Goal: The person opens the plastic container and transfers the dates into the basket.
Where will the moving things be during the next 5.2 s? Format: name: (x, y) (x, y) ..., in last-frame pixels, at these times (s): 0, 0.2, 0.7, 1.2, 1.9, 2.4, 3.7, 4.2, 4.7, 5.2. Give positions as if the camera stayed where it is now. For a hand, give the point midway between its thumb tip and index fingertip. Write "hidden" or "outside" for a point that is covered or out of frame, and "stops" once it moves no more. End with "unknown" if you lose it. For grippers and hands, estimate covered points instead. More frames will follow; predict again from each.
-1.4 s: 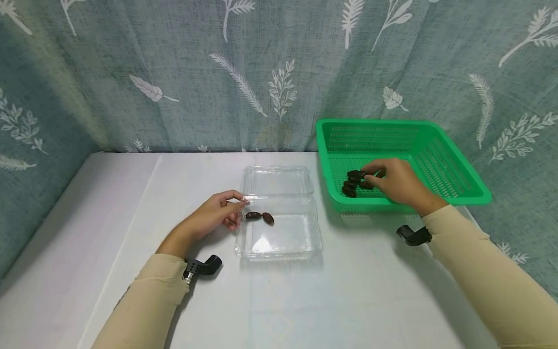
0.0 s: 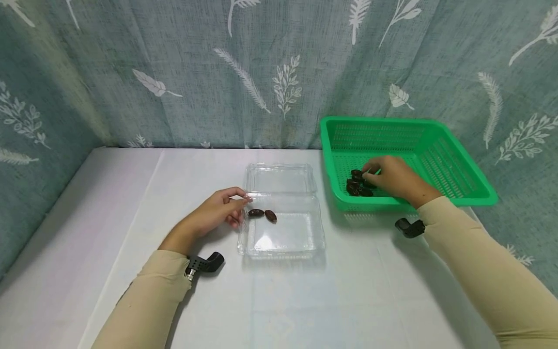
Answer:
dark brown date: (270, 216) (270, 216) (270, 216) (270, 216) (270, 215) (273, 220) (350, 165) (358, 175) stops
right hand: (353, 176) (338, 167) (294, 180) (264, 199) (261, 213) (262, 220) (341, 167) (352, 174) (332, 163) (262, 213)

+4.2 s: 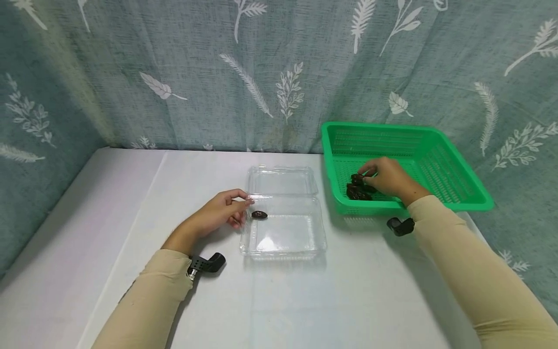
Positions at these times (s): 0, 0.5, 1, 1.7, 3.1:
dark brown date: (259, 214) (259, 214) (259, 214) (262, 218) (376, 161)
right hand: (352, 178) (333, 167) (264, 215) (258, 221) (365, 165)

